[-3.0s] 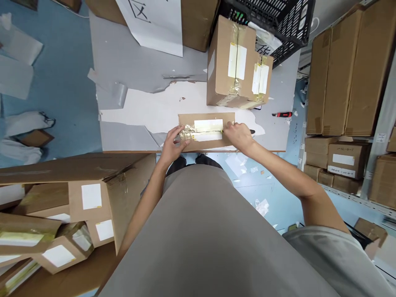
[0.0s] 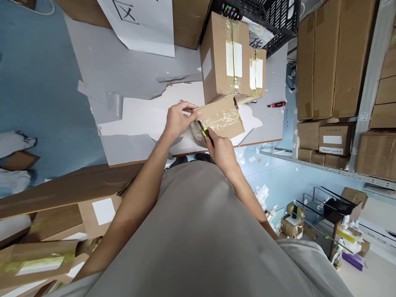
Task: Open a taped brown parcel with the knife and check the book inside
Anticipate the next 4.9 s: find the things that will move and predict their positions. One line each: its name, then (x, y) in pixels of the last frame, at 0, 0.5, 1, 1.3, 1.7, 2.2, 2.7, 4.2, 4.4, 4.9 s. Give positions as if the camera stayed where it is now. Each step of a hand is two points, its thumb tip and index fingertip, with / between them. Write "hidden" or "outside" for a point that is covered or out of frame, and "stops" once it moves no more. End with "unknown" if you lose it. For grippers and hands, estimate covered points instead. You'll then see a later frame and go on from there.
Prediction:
small taped brown parcel: (219, 120) (219, 122) (219, 122) (217, 122) (222, 123) (216, 128) (214, 130) (205, 129) (206, 127) (211, 124)
yellow and black utility knife: (205, 133) (204, 136) (233, 137) (247, 125) (238, 132) (234, 131) (236, 135) (247, 126) stops
left hand: (198, 114)/(197, 109) (198, 113)/(198, 110) (200, 119)/(191, 105) (210, 122)/(189, 101) (241, 133)/(238, 117) (236, 136)/(237, 119) (232, 137)/(234, 120) (176, 123)/(174, 125) (183, 120)/(181, 124) (200, 143)/(197, 148)
right hand: (208, 138)/(207, 128) (211, 147)/(209, 140) (234, 139)/(231, 132) (248, 126)/(244, 124) (245, 137)/(239, 125) (242, 137)/(239, 125) (243, 145)/(238, 137) (231, 120)/(226, 116) (232, 122)/(229, 118) (222, 121)/(224, 101)

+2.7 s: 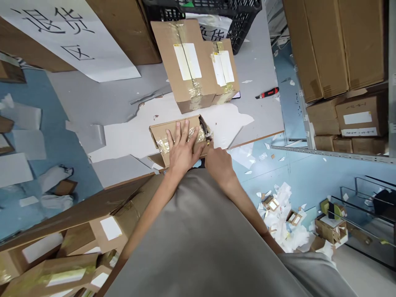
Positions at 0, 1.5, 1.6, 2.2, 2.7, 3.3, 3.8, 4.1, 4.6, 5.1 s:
small taped brown parcel: (179, 142) (178, 141) (181, 138) (180, 136) (181, 140) (185, 140) (186, 144) (189, 146) (180, 152) (180, 152)
yellow and black utility knife: (209, 142) (227, 130) stops
dark paperback book: hidden hidden hidden hidden hidden (193, 136) (193, 142) (177, 124) (110, 103) (144, 121)
white foam wrapping sheet: hidden hidden hidden (166, 136) (166, 136) (183, 137) (187, 145) (149, 138) hidden hidden
left hand: (203, 146)/(200, 126) (144, 141)/(149, 142) (154, 136)/(157, 140) (163, 159)/(163, 164) (174, 157)/(167, 137) (171, 139)/(177, 135) (181, 150)/(183, 141) (148, 146)/(153, 137) (51, 127)/(56, 99) (76, 151)/(119, 132)
right hand: (212, 154)/(210, 144) (199, 127)/(197, 122) (202, 128)/(203, 123) (191, 129)/(190, 108) (197, 132)/(193, 107) (209, 127)/(207, 110) (210, 126)/(207, 118) (213, 119)/(211, 117) (185, 147)/(163, 107) (169, 103)/(172, 98)

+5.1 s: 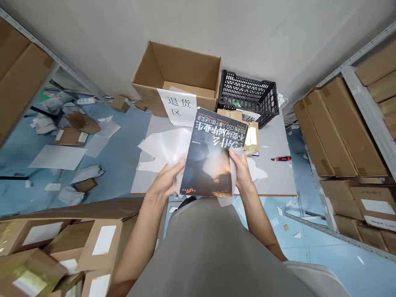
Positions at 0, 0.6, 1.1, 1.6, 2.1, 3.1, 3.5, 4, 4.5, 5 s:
dark paperback book: (212, 153) (244, 145) (272, 147) (260, 151) (236, 148) (223, 143) (232, 135) (218, 148) (224, 145) (223, 160)
white foam wrapping sheet: (166, 148) (162, 145) (221, 175) hidden hidden hidden hidden hidden hidden (215, 170)
left hand: (186, 158)/(193, 155) (171, 150)/(167, 144) (215, 180)/(218, 180) unknown
right hand: (230, 149)/(227, 146) (249, 155)/(254, 152) (283, 152)/(288, 146) (275, 154)/(278, 148) (269, 151)/(263, 140) (231, 152)/(232, 147) (221, 150)/(226, 142) (231, 152)/(229, 145) (235, 149)/(231, 152) (235, 154)/(229, 150)

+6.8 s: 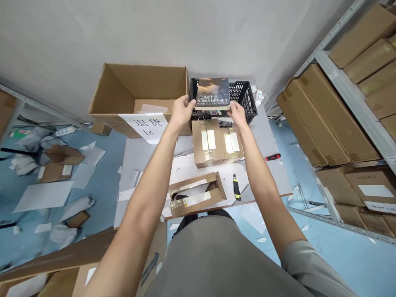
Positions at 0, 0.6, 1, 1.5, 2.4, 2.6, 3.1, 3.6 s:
small taped brown parcel: (197, 194) (199, 194) (194, 194) (230, 209) (307, 245) (288, 237) stops
dark paperback book: (213, 94) (216, 109) stops
left hand: (196, 100)/(191, 95) (170, 201)/(173, 203) (166, 211)/(172, 209) (199, 238)/(203, 224) (333, 254)/(322, 247) (323, 255)/(311, 250) (255, 217)/(248, 213) (234, 184)/(231, 182)
right hand: (227, 99)/(224, 100) (226, 190)/(222, 188) (227, 195)/(219, 191) (266, 247)/(258, 234) outside (340, 289)/(325, 279) (273, 211)/(267, 209) (243, 169)/(247, 164)

